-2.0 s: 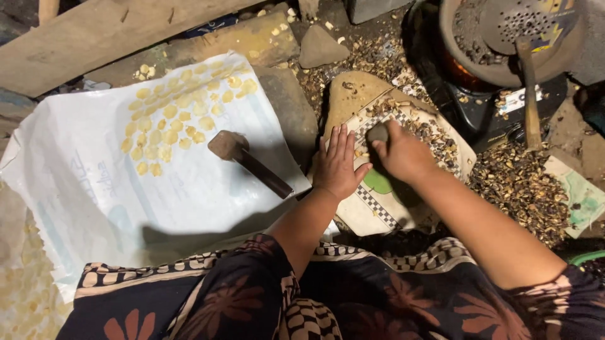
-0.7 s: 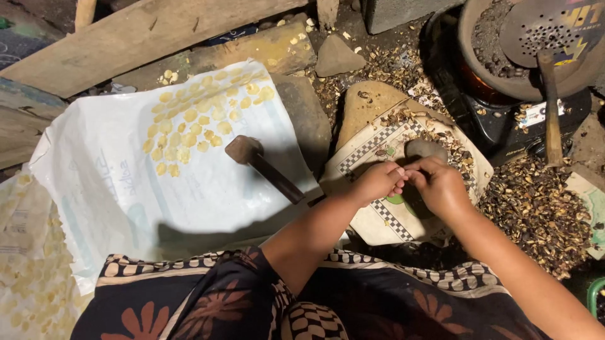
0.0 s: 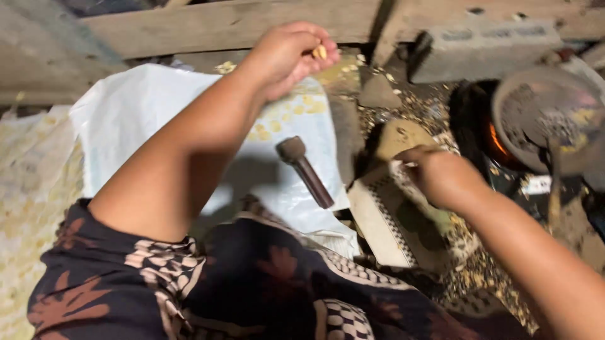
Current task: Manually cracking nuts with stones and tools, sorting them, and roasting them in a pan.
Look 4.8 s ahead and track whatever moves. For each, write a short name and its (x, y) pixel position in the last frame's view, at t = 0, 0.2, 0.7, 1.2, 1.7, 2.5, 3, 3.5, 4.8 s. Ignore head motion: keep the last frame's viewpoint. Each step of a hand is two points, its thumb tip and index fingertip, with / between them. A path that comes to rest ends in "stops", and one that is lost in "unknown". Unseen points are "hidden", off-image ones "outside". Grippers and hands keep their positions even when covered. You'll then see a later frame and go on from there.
short-handled metal hammer: (303, 169) (303, 169) (337, 149) (331, 132) (324, 126) (319, 103) (319, 111) (317, 132) (317, 132)
first handful of pale nut kernels: (320, 52) (310, 82) (294, 127) (287, 117) (277, 123) hidden hidden hidden hidden
left hand: (315, 41)/(324, 41) (238, 68)/(245, 60) (290, 129)/(294, 124) (283, 123)/(288, 111) (271, 126)/(278, 122) (279, 148)/(277, 146) (283, 148)/(280, 146) (278, 161)/(282, 154) (326, 239)/(325, 206)
right hand: (409, 172)/(401, 158) (302, 184)/(314, 160) (327, 155)/(338, 155) (323, 132)/(337, 127) (315, 131)/(329, 126) (306, 114)/(320, 120) (307, 118)/(323, 119) (446, 165)/(450, 164) (566, 184)/(557, 182)

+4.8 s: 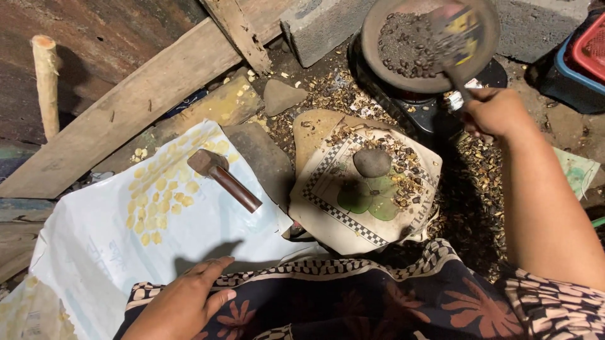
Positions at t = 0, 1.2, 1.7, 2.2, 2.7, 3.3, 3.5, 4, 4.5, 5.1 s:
perforated metal skimmer with wooden handle: (448, 66) (452, 35) (416, 71) (432, 50) (459, 45) (442, 55) stops
bunch of cracked nut shells: (408, 181) (408, 181) (408, 181) (408, 181) (408, 181) (408, 181) (408, 168) (436, 177) (484, 178) hidden
left hand: (231, 292)/(230, 255) (223, 298)/(220, 259) (222, 300)/(218, 263) (221, 300)/(218, 262) (217, 299)/(214, 261) (218, 294)/(216, 255) (214, 301)/(211, 260) (212, 304)/(214, 259) (216, 299)/(214, 258) (217, 305)/(218, 261)
right hand: (465, 106)/(459, 106) (469, 99)/(480, 88) (441, 104)/(446, 100) (448, 113)/(454, 100) (470, 92)/(481, 84) (342, 192)/(327, 179) (381, 195)/(377, 193) (430, 175)/(430, 169) (458, 183)/(471, 171) (469, 102)/(461, 102)

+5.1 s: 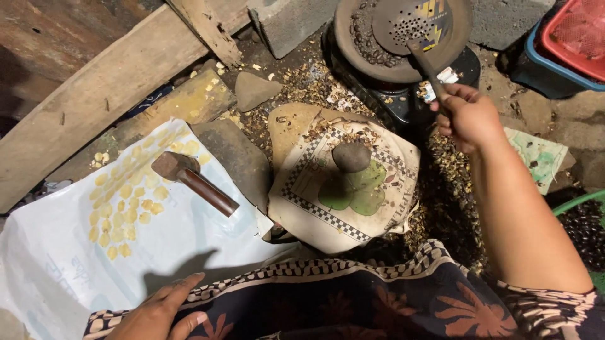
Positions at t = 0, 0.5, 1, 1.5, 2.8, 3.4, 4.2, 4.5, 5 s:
perforated metal skimmer with wooden handle: (415, 49) (434, 28) (423, 40) (415, 49) (405, 47) (393, 53) (363, 58) (396, 33) (351, 58)
left hand: (201, 315)/(200, 269) (200, 316)/(198, 272) (201, 315)/(197, 271) (198, 316)/(195, 272) (200, 315)/(196, 273) (207, 336)/(202, 304) (313, 74)/(326, 81) (319, 116)/(325, 114) (332, 178)/(332, 168)
right hand: (444, 92)/(437, 92) (451, 108)/(455, 88) (441, 109)/(446, 93) (450, 102)/(443, 95) (449, 109)/(452, 104) (443, 113)/(446, 107) (454, 154)/(460, 135) (449, 100)/(459, 92) (352, 172)/(343, 143)

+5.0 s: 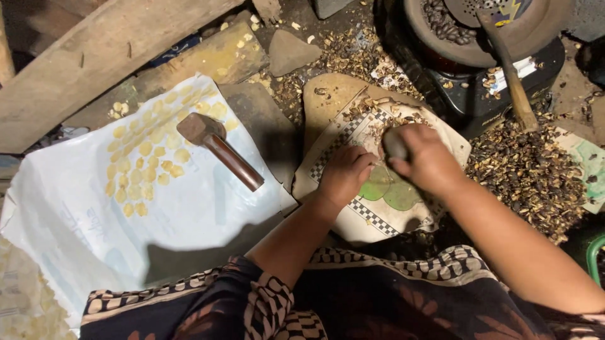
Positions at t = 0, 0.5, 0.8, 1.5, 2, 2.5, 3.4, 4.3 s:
round grey stone: (396, 144) (421, 168) (408, 161) (401, 172) (403, 147) (380, 150) (366, 147) (400, 145)
left hand: (370, 168)/(373, 158) (376, 168)/(376, 159) (385, 173)/(380, 156) (373, 168)/(373, 155) (362, 162)/(363, 151) (362, 163)/(361, 151) (354, 160)/(348, 150) (347, 161)/(344, 153)
right hand: (394, 165)/(390, 132) (415, 178)/(436, 158) (404, 173)/(419, 149) (397, 176)/(413, 156) (400, 159)/(415, 136) (381, 159)/(393, 135) (366, 156)/(377, 132) (401, 156)/(417, 137)

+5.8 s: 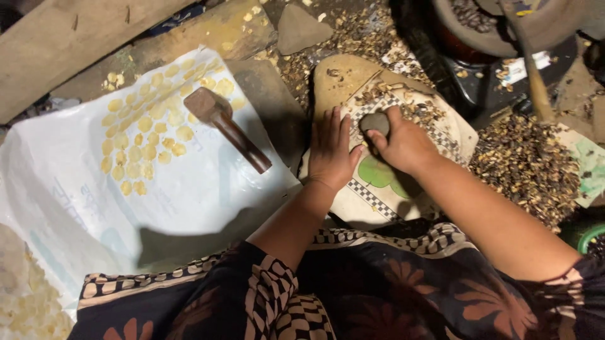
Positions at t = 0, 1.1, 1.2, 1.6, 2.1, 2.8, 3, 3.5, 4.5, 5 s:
round grey stone: (375, 125) (401, 129) (400, 127) (409, 115) stops
second handful of roasted nuts: (383, 149) (383, 149) (383, 149) (383, 149) (383, 149) (383, 149) (383, 149) (383, 149) (365, 146) (352, 149)
left hand: (362, 149)/(345, 117) (358, 148)/(344, 119) (351, 140)/(339, 114) (295, 75)/(295, 81) (307, 79)/(306, 83) (307, 76)/(306, 75) (309, 72)/(308, 70) (313, 48)/(312, 64) (362, 141)/(364, 135) (347, 138)/(357, 130)
right hand: (372, 135)/(392, 118) (392, 150)/(394, 113) (391, 149)/(393, 113) (419, 137)/(431, 101) (465, 126)/(471, 124) (461, 126)/(465, 129) (427, 144)/(426, 145) (449, 87)/(457, 77) (383, 151)/(389, 147) (366, 145)/(369, 131)

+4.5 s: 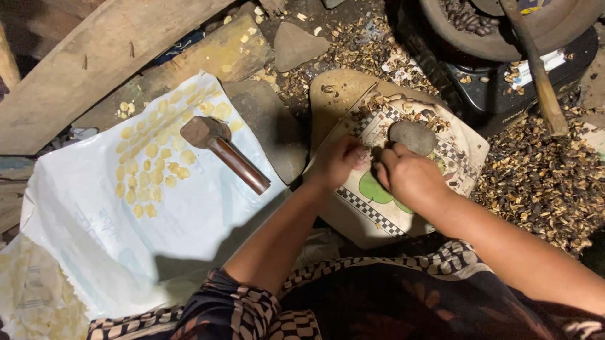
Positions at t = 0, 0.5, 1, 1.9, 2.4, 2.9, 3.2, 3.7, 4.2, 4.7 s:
short-handled metal hammer: (223, 151) (223, 151) (223, 151) (232, 145) (122, 127) (220, 147) (190, 129) (166, 134) (195, 150) (202, 152)
second handful of roasted nuts: (363, 158) (350, 161) (302, 163) (221, 166) hidden hidden hidden hidden hidden hidden
left hand: (360, 153)/(361, 147) (344, 152)/(353, 143) (186, 132)/(196, 131) (207, 170)/(204, 168) (205, 182)/(206, 171) (184, 171)/(179, 166) (191, 180)/(182, 172) (200, 166)/(194, 161) (184, 187)/(179, 185) (187, 210)/(175, 201)
right hand: (379, 165)/(385, 161) (360, 161)/(363, 147) (259, 166)/(269, 155) (234, 151)/(244, 139) (143, 125)/(163, 125) (224, 154)/(237, 139) (198, 141)/(207, 117) (176, 148)/(186, 130) (198, 157)/(214, 140) (207, 162)/(223, 146)

